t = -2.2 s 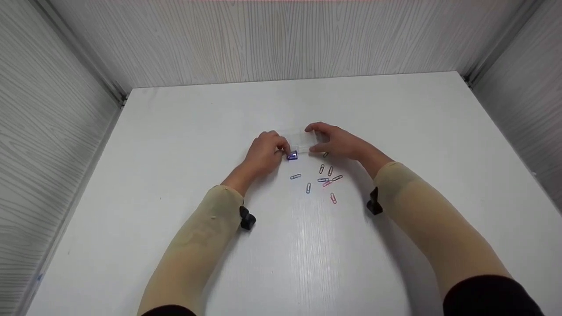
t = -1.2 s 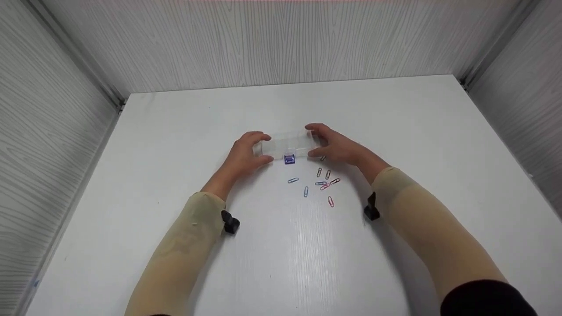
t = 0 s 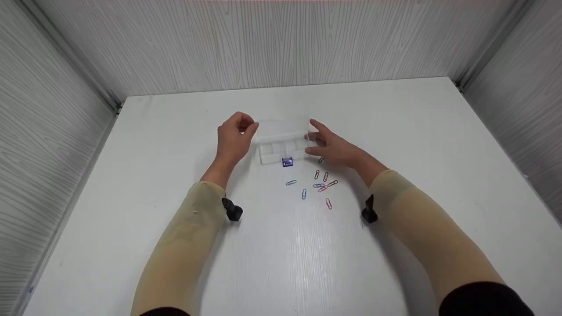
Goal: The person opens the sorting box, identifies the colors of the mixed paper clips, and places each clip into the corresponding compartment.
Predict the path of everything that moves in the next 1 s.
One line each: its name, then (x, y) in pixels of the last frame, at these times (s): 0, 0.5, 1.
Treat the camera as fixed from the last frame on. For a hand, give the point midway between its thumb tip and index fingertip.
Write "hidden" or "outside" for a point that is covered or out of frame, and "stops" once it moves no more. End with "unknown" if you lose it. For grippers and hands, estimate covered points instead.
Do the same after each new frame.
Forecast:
left hand: (253, 120) (257, 124) (263, 141)

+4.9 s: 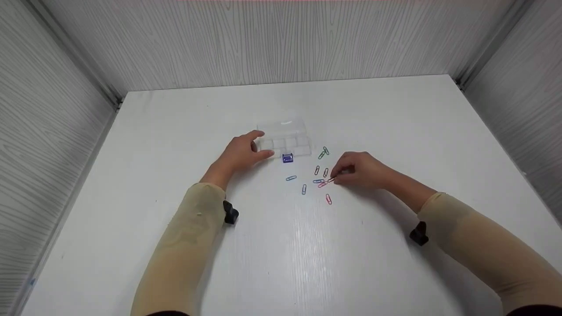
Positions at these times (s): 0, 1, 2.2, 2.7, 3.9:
brown paper clip: (332, 179) (333, 181) (331, 166) (319, 151) (303, 136)
right hand: (330, 176) (331, 176) (330, 162) (321, 147) (302, 127)

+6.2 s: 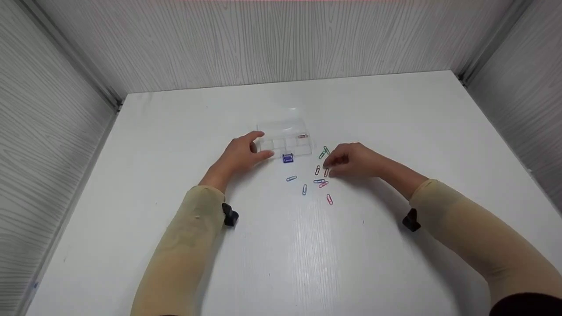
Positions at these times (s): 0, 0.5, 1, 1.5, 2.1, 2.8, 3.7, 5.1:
brown paper clip: (327, 172) (326, 172) (326, 172) (327, 173) (326, 174) (327, 174) (326, 174) (313, 143)
right hand: (324, 167) (323, 168) (323, 168) (324, 169) (324, 170) (325, 170) (325, 170) (313, 140)

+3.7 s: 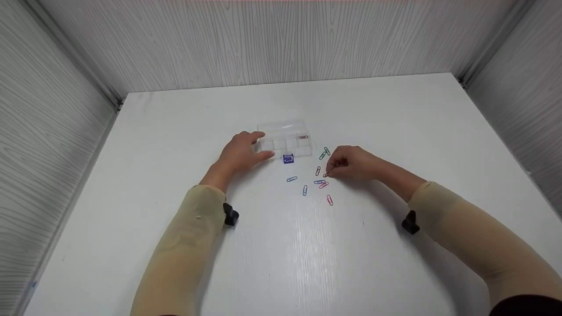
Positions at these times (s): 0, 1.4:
brown paper clip: (327, 175) (314, 143)
right hand: (326, 170) (314, 141)

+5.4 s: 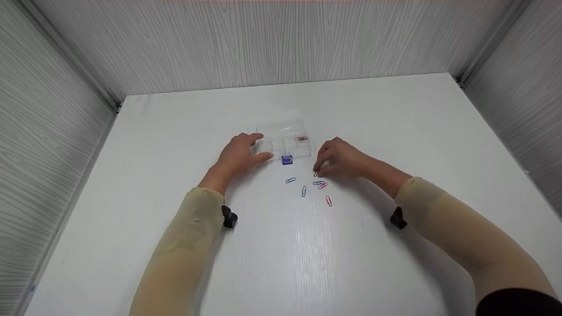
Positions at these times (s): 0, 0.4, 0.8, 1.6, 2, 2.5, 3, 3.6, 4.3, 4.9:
brown paper clip: (316, 173) (316, 173) (316, 174) (316, 174) (316, 174) (315, 174) (315, 174) (313, 165) (303, 134) (300, 134)
right hand: (313, 170) (313, 171) (314, 171) (314, 171) (314, 171) (314, 171) (313, 170) (311, 161) (303, 130) (297, 129)

